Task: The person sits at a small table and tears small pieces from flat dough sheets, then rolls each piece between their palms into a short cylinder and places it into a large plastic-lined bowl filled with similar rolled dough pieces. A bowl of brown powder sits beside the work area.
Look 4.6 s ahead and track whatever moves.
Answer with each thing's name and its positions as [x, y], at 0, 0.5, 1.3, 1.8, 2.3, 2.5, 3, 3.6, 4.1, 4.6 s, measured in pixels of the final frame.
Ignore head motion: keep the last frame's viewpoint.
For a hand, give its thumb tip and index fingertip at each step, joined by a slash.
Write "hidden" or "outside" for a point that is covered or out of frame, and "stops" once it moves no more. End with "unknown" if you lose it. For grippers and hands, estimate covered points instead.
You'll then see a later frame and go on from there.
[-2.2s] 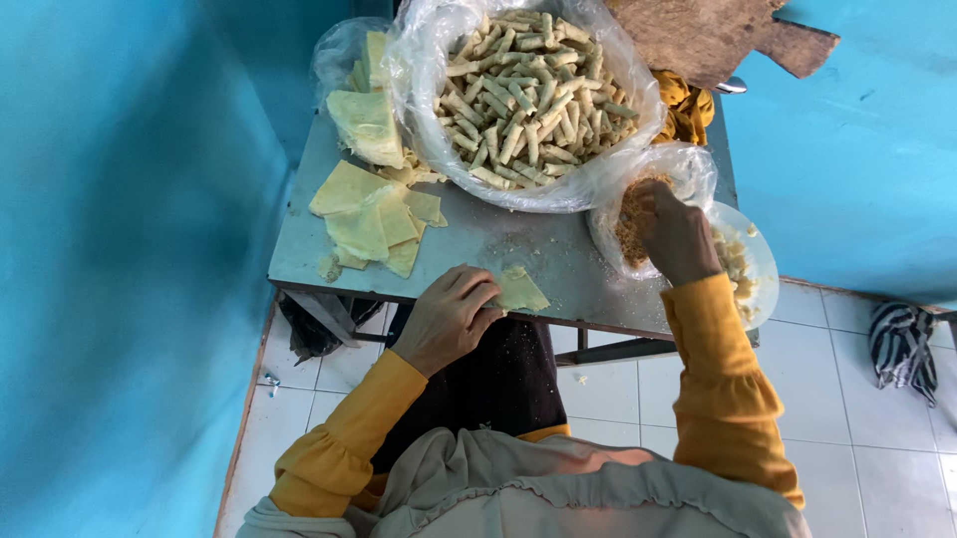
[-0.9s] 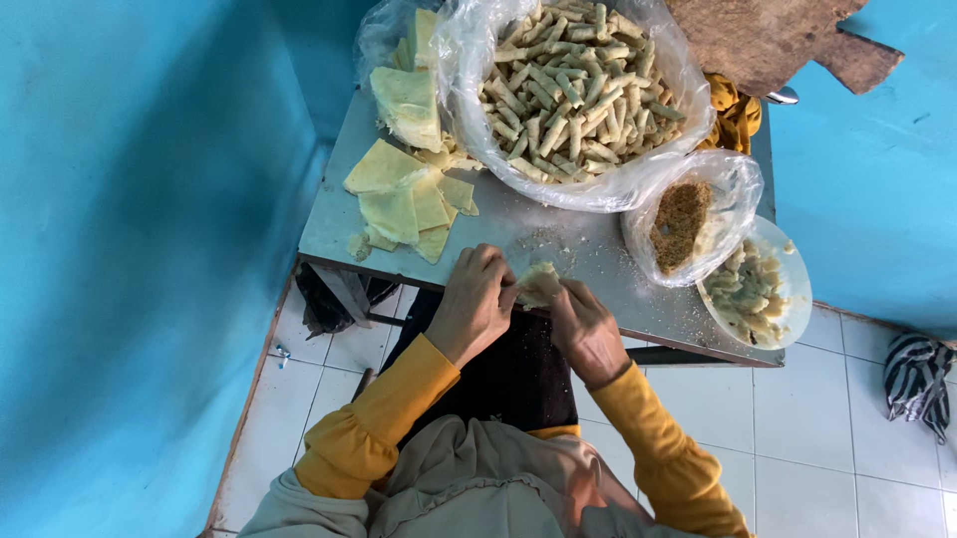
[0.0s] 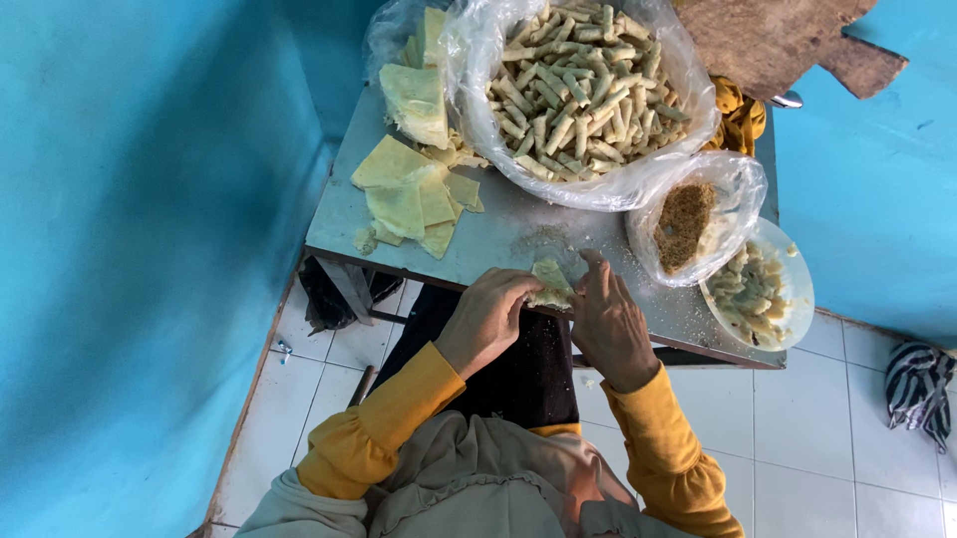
small dough wrapper piece: [550, 284] [552, 284] [544, 276] [541, 276] [544, 270] [541, 276] [546, 277] [549, 262] [537, 241] [531, 276]
left hand: [522, 297]/[536, 285] [523, 307]/[540, 288] [530, 282]/[532, 278] [529, 279]/[532, 279] [518, 291]/[528, 278] [515, 286]/[527, 275] [524, 308]/[528, 287] [522, 256]/[513, 207] [463, 237]/[468, 215] [520, 276]/[530, 264]
right hand: [577, 296]/[583, 256] [585, 290]/[589, 239] [549, 280]/[558, 229] [554, 281]/[562, 228] [561, 288]/[566, 249] [559, 280]/[567, 236] [562, 294]/[569, 261] [569, 290]/[584, 231] [560, 247]/[573, 182] [532, 287]/[548, 225]

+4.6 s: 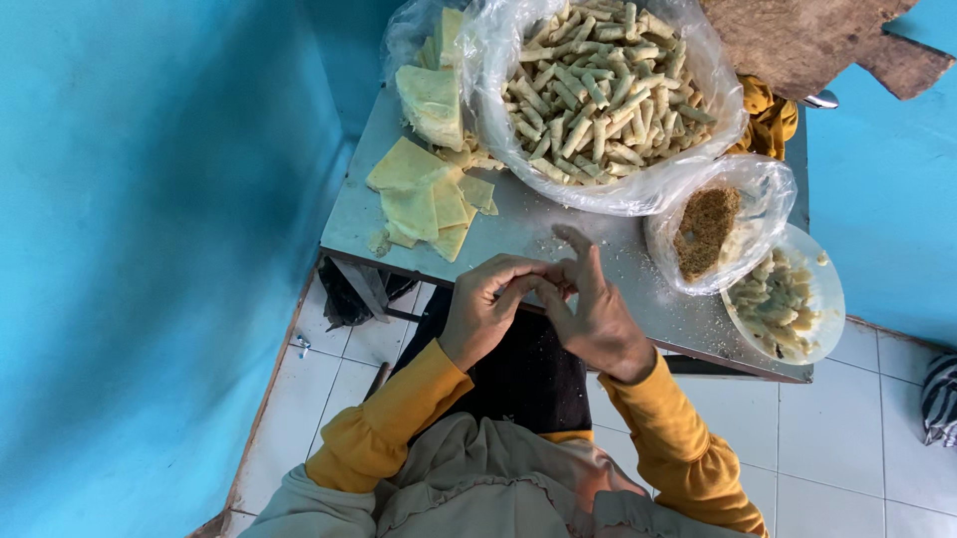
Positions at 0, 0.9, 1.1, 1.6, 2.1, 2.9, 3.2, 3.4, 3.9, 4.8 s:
small dough wrapper piece: hidden hidden hidden hidden [435, 221] [552, 284] [547, 289] [547, 288] [546, 293] [539, 294]
left hand: [534, 279]/[544, 267] [523, 277]/[527, 266] [523, 276]/[528, 267] [411, 233]/[422, 218] [411, 225]/[409, 204] [536, 314]/[541, 300] [524, 315]/[536, 299] [522, 316]/[533, 302] [525, 317]/[535, 302] [511, 314]/[530, 301]
right hand: [545, 291]/[563, 228] [542, 288]/[544, 218] [543, 291]/[542, 221] [602, 155]/[608, 112] [465, 212]/[469, 172] [604, 303]/[579, 269] [548, 307]/[533, 263] [568, 290]/[548, 244] [555, 301]/[531, 265] [561, 295]/[532, 261]

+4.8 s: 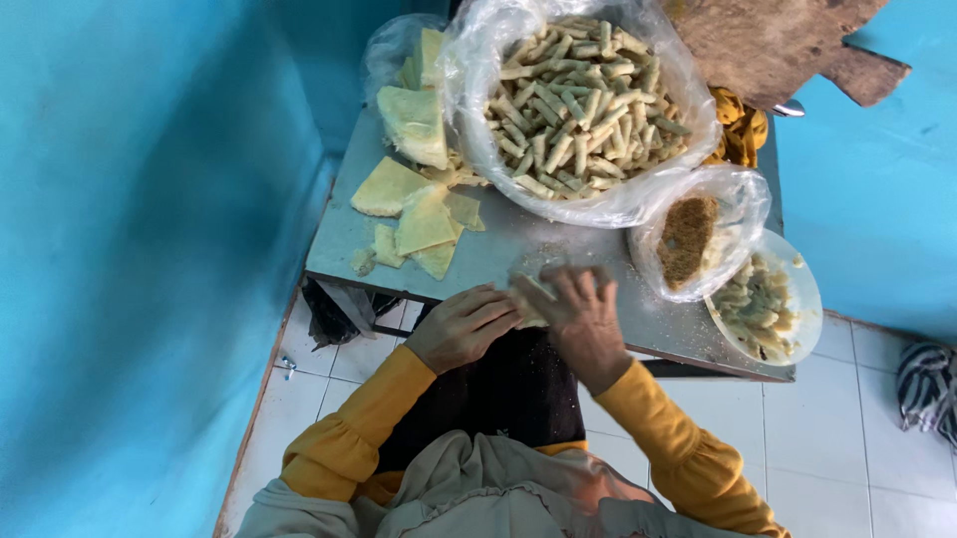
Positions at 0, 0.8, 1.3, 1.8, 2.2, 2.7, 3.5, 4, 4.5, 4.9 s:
small dough wrapper piece: [528, 306] [524, 300] [531, 301] [522, 299] [530, 301] [533, 298] [530, 287] [527, 281] [522, 283] [520, 271]
left hand: [502, 327]/[519, 314] [497, 321]/[506, 313] [503, 321]/[506, 314] [505, 325]/[505, 315] [505, 318]/[509, 310] [516, 326]/[520, 308] [515, 303]/[523, 289] [519, 296]/[518, 289] [512, 306]/[511, 293] [510, 293]/[510, 280]
right hand: [550, 305]/[520, 274] [659, 217]/[668, 194] [669, 209]/[688, 190] [542, 312]/[527, 295] [563, 294]/[560, 274] [565, 301]/[557, 277] [531, 295]/[528, 248] [541, 287]/[533, 247] [539, 301]/[540, 277] [547, 281]/[535, 246]

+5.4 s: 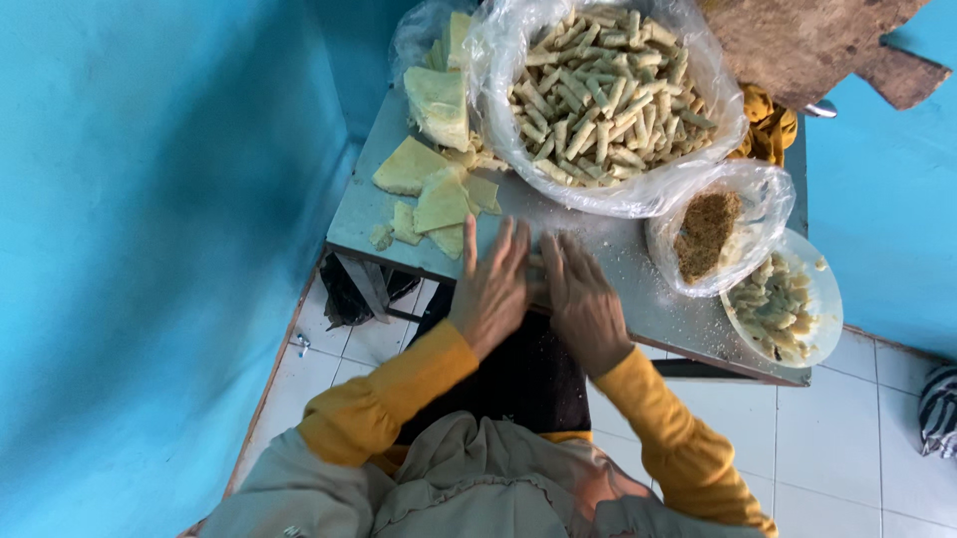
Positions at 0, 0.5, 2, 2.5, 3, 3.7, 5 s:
small dough wrapper piece: hidden hidden [527, 291] [526, 299] [525, 303] [555, 283] [545, 286]
left hand: [545, 279]/[531, 230] [461, 276]/[464, 255] [513, 305]/[529, 280] [520, 321]/[521, 286] [516, 328]/[519, 307] [524, 319]/[530, 288] [523, 323]/[532, 299]
right hand: [563, 286]/[551, 235] [642, 178]/[634, 122] [537, 304]/[561, 272] [540, 314]/[556, 280] [534, 327]/[557, 290] [601, 300]/[586, 277] [731, 356]/[744, 317]

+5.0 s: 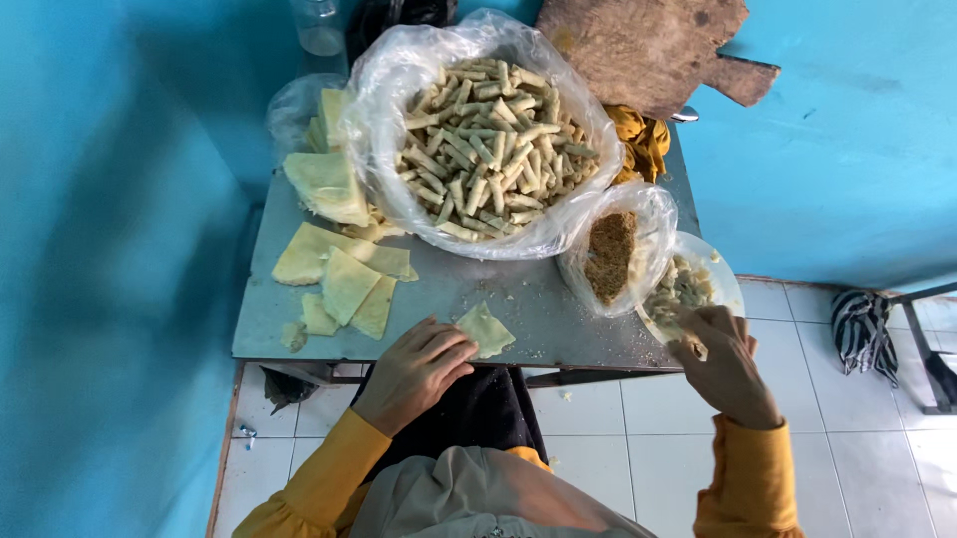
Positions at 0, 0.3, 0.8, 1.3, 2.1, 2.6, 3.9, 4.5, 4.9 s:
left hand: [471, 373]/[474, 347] [471, 373]/[473, 350] [479, 372]/[480, 349] [489, 367]/[504, 343] [463, 339]/[451, 327] [461, 339]/[449, 330] [472, 349]/[482, 336] [474, 343]/[483, 325] [479, 345]/[481, 328]
right hand: [671, 350]/[673, 310] [649, 352]/[651, 313] [551, 337]/[502, 303] [597, 307]/[576, 296] [611, 280]/[611, 259] [490, 324]/[494, 303] [517, 333]/[509, 300] [501, 345]/[518, 304] [503, 327]/[513, 288]

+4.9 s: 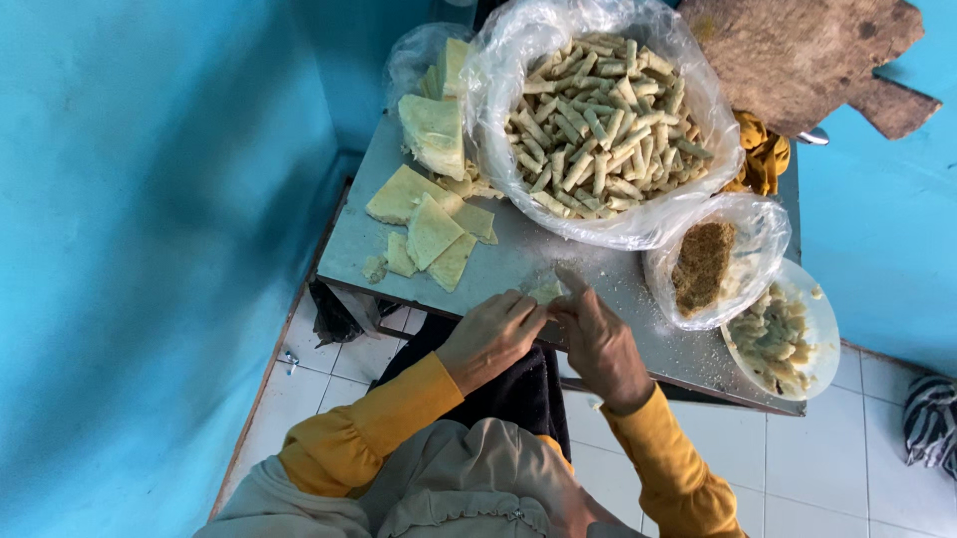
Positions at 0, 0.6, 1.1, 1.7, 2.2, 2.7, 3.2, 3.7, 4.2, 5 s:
triangular dough sheets: [432, 230] [432, 230] [432, 230] [432, 230] [432, 230] [415, 240] [506, 254] [529, 269] [536, 290] [541, 303]
left hand: [530, 325]/[537, 308] [531, 299]/[535, 294] [529, 301]/[533, 289] [532, 318]/[535, 286] [423, 254]/[427, 213] [399, 242]/[400, 219] [507, 282]/[501, 248] [520, 294]/[519, 264] [524, 304]/[519, 269] [521, 340]/[527, 316]
right hand: [560, 313]/[583, 275] [560, 304]/[579, 270] [570, 297]/[572, 247] [570, 324]/[570, 280] [561, 271]/[561, 226] [431, 257]/[434, 218] [525, 288]/[546, 238] [537, 306]/[562, 253] [561, 298]/[576, 257] [574, 324]/[560, 289]

